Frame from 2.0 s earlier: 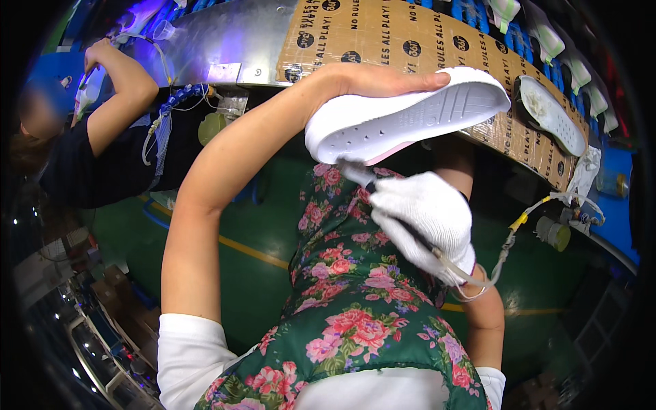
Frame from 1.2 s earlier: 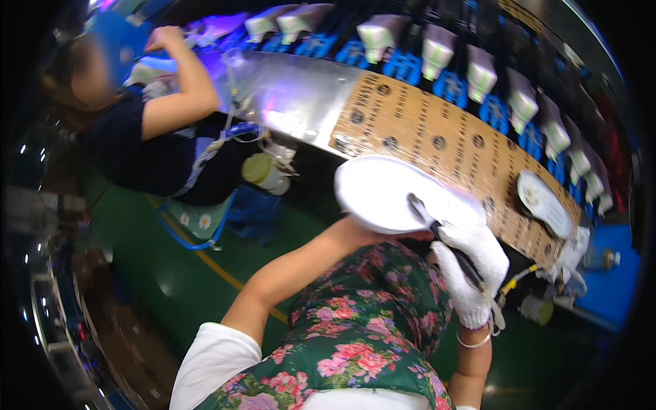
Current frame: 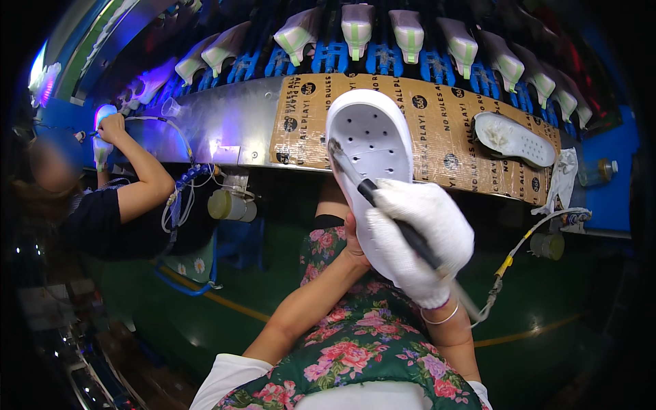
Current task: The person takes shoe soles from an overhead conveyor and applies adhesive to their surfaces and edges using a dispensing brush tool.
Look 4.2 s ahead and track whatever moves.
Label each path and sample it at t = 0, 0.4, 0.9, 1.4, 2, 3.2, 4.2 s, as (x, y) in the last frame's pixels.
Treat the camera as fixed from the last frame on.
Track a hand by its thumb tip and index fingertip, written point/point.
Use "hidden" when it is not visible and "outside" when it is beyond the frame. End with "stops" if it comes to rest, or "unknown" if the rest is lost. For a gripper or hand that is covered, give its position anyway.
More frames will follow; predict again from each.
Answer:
white and pink shoe sole: (373, 179) (371, 175) (365, 163) (348, 150) (345, 146) (409, 153) (413, 153)
adhesive dispensing brush with hose: (368, 190) (385, 189) (366, 188) (359, 201) (350, 228) (373, 223) (357, 229)
left hand: (342, 209)/(390, 178) (333, 204)/(390, 182) (320, 185)/(392, 169) (299, 167)/(376, 143) (289, 162)/(376, 139) (320, 123)/(408, 148) (335, 119)/(416, 139)
right hand: (379, 214)/(385, 190) (388, 212)/(401, 190) (377, 216)/(380, 199) (375, 218)/(376, 204) (365, 245)/(360, 235) (381, 250)/(380, 236) (370, 260)/(371, 244)

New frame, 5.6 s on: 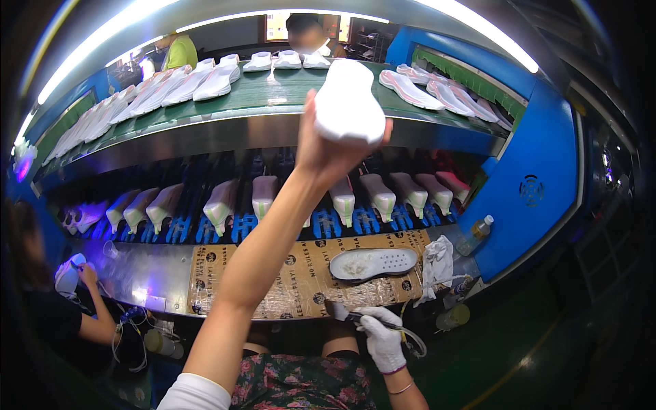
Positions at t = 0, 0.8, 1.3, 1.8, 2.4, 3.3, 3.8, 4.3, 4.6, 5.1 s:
white and pink shoe sole: (348, 100) (213, 86) (213, 86) hidden hidden hidden hidden hidden hidden hidden
white and pink shoe sole: (216, 82) (188, 98) (218, 325) (269, 368) (267, 344) (239, 321) (221, 305) (215, 304) (222, 299) (258, 301)
adhesive dispensing brush with hose: (355, 318) (315, 315) (289, 317) (255, 332) (244, 320) (240, 338) (234, 359) (241, 351) (246, 345) (242, 362)
left hand: (300, 96)/(360, 96) (174, 116)/(175, 112) (176, 278)/(184, 276) (229, 347)/(279, 348) (228, 335)/(272, 323) (195, 315)/(242, 300) (185, 306)/(243, 300) (180, 300)/(233, 297) (183, 290)/(239, 285) (213, 278)/(273, 296)
right hand: (361, 317)/(359, 310) (324, 313)/(322, 306) (297, 323)/(295, 311) (264, 340)/(263, 329) (257, 337)/(245, 329) (255, 350)/(247, 341) (249, 371)/(238, 361) (251, 372)/(244, 364) (255, 366)/(247, 357) (254, 375)/(245, 369)

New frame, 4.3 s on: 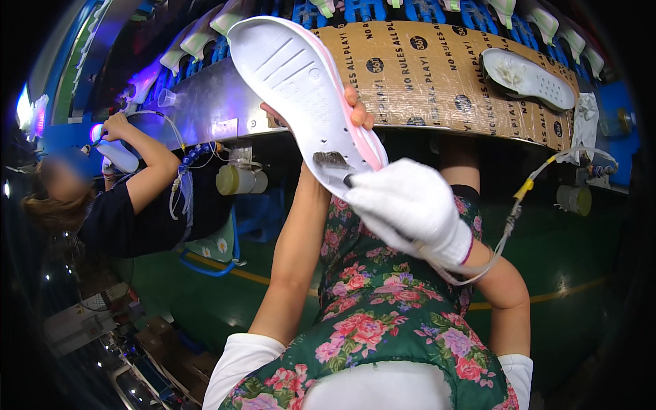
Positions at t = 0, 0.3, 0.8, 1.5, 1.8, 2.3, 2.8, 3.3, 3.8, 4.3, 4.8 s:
white and pink shoe sole: (308, 108) (318, 100) (374, 97) (402, 141) (396, 151) (396, 141) (399, 119) (385, 140) (373, 134) (385, 132) (376, 119)
adhesive dispensing brush with hose: (351, 180) (360, 170) (350, 201) (354, 205) (357, 206) (359, 206) (435, 118) (400, 167) (392, 126) (381, 123) (365, 134)
left hand: (251, 112)/(339, 87) (255, 95)/(347, 69) (303, 62)/(406, 88) (423, 94)/(421, 114) (424, 115)/(406, 116) (428, 92)/(425, 100) (383, 99)/(420, 107) (303, 132)/(372, 107) (324, 153)/(383, 119) (351, 161)/(404, 130) (330, 142)/(398, 113)
right hand: (362, 218)/(354, 206) (370, 208)/(361, 193) (365, 223)/(354, 213) (376, 224)/(361, 213) (379, 224)/(369, 210) (379, 222)/(371, 208) (447, 132)/(448, 114) (410, 198)/(410, 175) (407, 166)/(407, 143) (392, 152)/(398, 123) (377, 167)/(375, 147)

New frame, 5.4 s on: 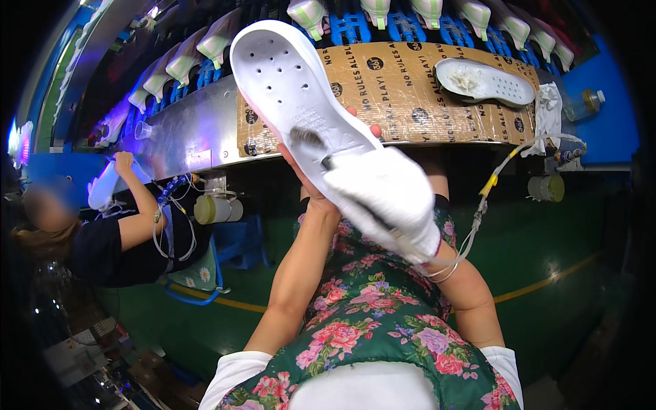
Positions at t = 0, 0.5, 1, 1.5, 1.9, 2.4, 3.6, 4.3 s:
white and pink shoe sole: (305, 121) (304, 110) (325, 96) (375, 108) (374, 101) (350, 118) hidden hidden
adhesive dispensing brush with hose: (329, 163) (334, 188) (334, 218) (336, 231) (341, 194) (373, 161) (421, 136) (434, 130)
left hand: (272, 146)/(346, 108) (257, 138)/(331, 88) (258, 111)/(354, 86) (272, 103)/(371, 98) (268, 92)/(374, 98) (296, 110)/(359, 103) unknown
right hand: (342, 193)/(337, 177) (354, 203)/(350, 189) (353, 237)/(343, 225) (357, 244)/(349, 232) (350, 226)/(346, 211) (388, 173)/(386, 154) (434, 136)/(431, 125) (435, 132)/(434, 109)

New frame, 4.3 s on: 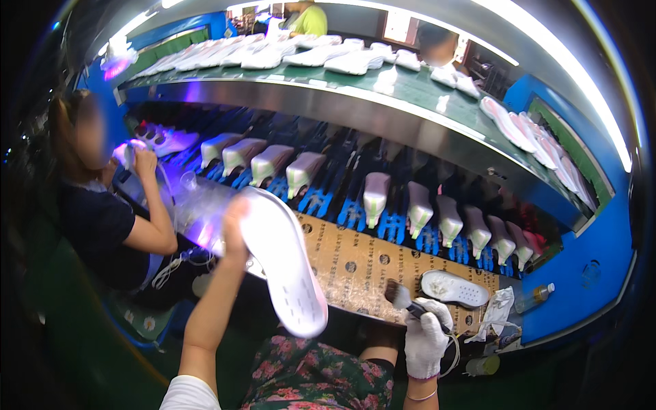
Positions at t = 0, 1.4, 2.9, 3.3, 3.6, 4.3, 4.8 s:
white and pink shoe sole: (282, 261) (324, 318) (300, 267) (306, 261) (327, 269) (351, 301) (348, 305)
adhesive dispensing brush with hose: (415, 309) (348, 294) (310, 329) (312, 336) (310, 336) (312, 336) (327, 330)
left hand: (267, 213)/(279, 214) (286, 297)/(341, 296) (263, 247)/(328, 253) (268, 238)/(334, 251) (289, 233)/(354, 262) (369, 272)/(367, 291) (383, 291)/(371, 293)
right hand: (415, 310)/(420, 298) (345, 318)/(348, 305) (318, 344)/(316, 335) (322, 347)/(322, 336) (318, 351)/(315, 341) (320, 353)/(317, 342) (331, 347)/(330, 336)

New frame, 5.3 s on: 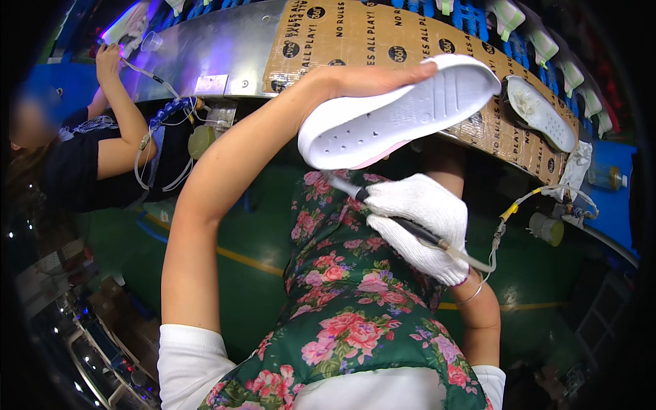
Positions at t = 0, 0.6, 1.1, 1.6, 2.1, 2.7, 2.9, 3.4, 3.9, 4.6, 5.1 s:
white and pink shoe sole: (400, 115) (390, 126) (379, 114) (390, 124) (381, 109) (362, 82) (355, 74) (348, 66) (377, 59) (447, 91) (458, 91)
adhesive dispensing brush with hose: (362, 195) (426, 133) (423, 168) (412, 110) (423, 123) (384, 148) (379, 138) (384, 158) (361, 189) (367, 190) (394, 175)
left hand: (441, 76)/(422, 95) (378, 117)/(395, 105) (312, 138)/(404, 104) (345, 152)/(407, 133) (338, 136)/(400, 116) (309, 107)/(408, 90) (300, 98)/(394, 75) (290, 84)/(396, 63) (285, 69)/(404, 51) (348, 32)/(446, 70) (342, 32)/(453, 67)
right hand: (382, 214)/(381, 196) (431, 155)/(435, 133) (423, 203)/(435, 178) (407, 163)/(421, 127) (418, 165)/(437, 138) (395, 176)/(405, 155) (387, 175)/(392, 157) (390, 192)/(394, 174) (374, 213)/(371, 202) (373, 228)/(366, 209) (392, 213)/(399, 189)

